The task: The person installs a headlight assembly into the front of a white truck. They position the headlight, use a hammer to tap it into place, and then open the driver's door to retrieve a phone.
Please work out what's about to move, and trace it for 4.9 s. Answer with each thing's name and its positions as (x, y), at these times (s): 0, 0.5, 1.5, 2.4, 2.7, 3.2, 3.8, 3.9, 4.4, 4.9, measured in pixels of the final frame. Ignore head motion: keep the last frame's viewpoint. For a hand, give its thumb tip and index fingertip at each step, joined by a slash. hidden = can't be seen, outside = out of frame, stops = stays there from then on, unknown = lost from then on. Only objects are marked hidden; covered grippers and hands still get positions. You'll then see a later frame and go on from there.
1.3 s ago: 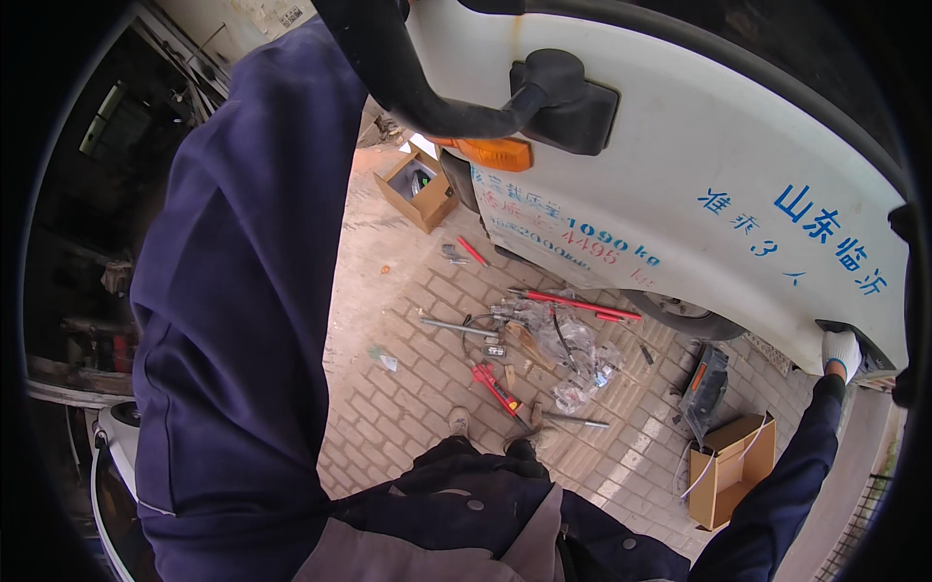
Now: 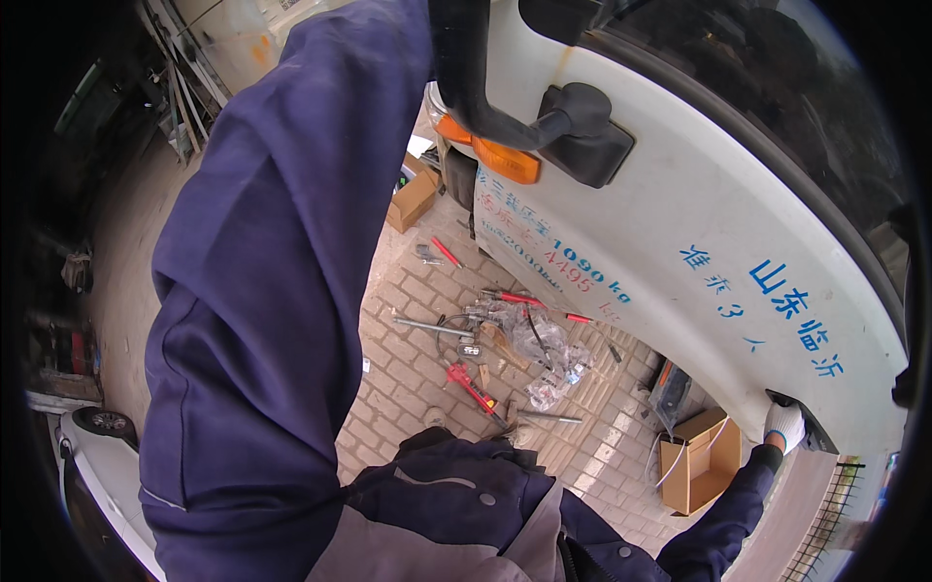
white truck door: (670, 233) (711, 209) (761, 329) (783, 400) (799, 390) (769, 285) (599, 426) (481, 423) (521, 495) (632, 291)
left hand: outside outside (413, 499)/(401, 503) (531, 511)/(517, 502) (527, 557)/(517, 551) (717, 525)/(705, 508) (669, 530)/(653, 525) (647, 531)/(629, 525) (644, 511)/(633, 511) (697, 458)/(682, 463)
right hand: (781, 402)/(787, 405) (763, 436)/(766, 444) (737, 445)/(751, 448) (815, 525)/(830, 505) (824, 510)/(839, 481) (764, 506)/(801, 482) (752, 494)/(743, 488) (747, 484)/(738, 479) (719, 434)/(711, 431) (715, 420)/(706, 414)

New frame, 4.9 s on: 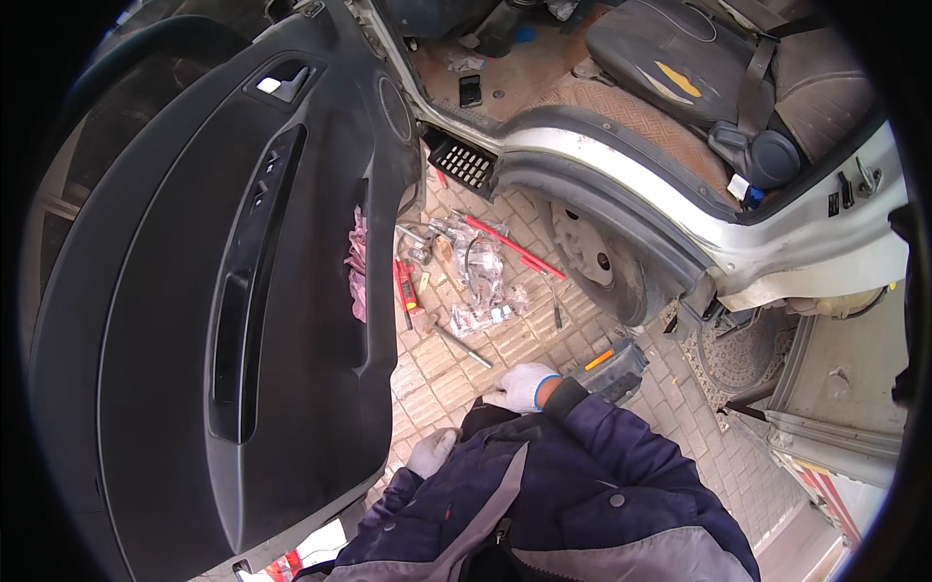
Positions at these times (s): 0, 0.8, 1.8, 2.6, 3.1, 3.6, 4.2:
left hand: (452, 432)/(457, 433) (452, 342)/(465, 358) (447, 265)/(456, 279) (448, 234)/(461, 254) (448, 224)/(466, 248) (451, 294)/(460, 310) (501, 413)/(511, 430)
right hand: (484, 398)/(505, 395) (485, 286)/(494, 283) (448, 256)/(458, 268) (451, 240)/(464, 252) (454, 238)/(458, 256) (459, 152)/(476, 143) (463, 113)/(490, 89)

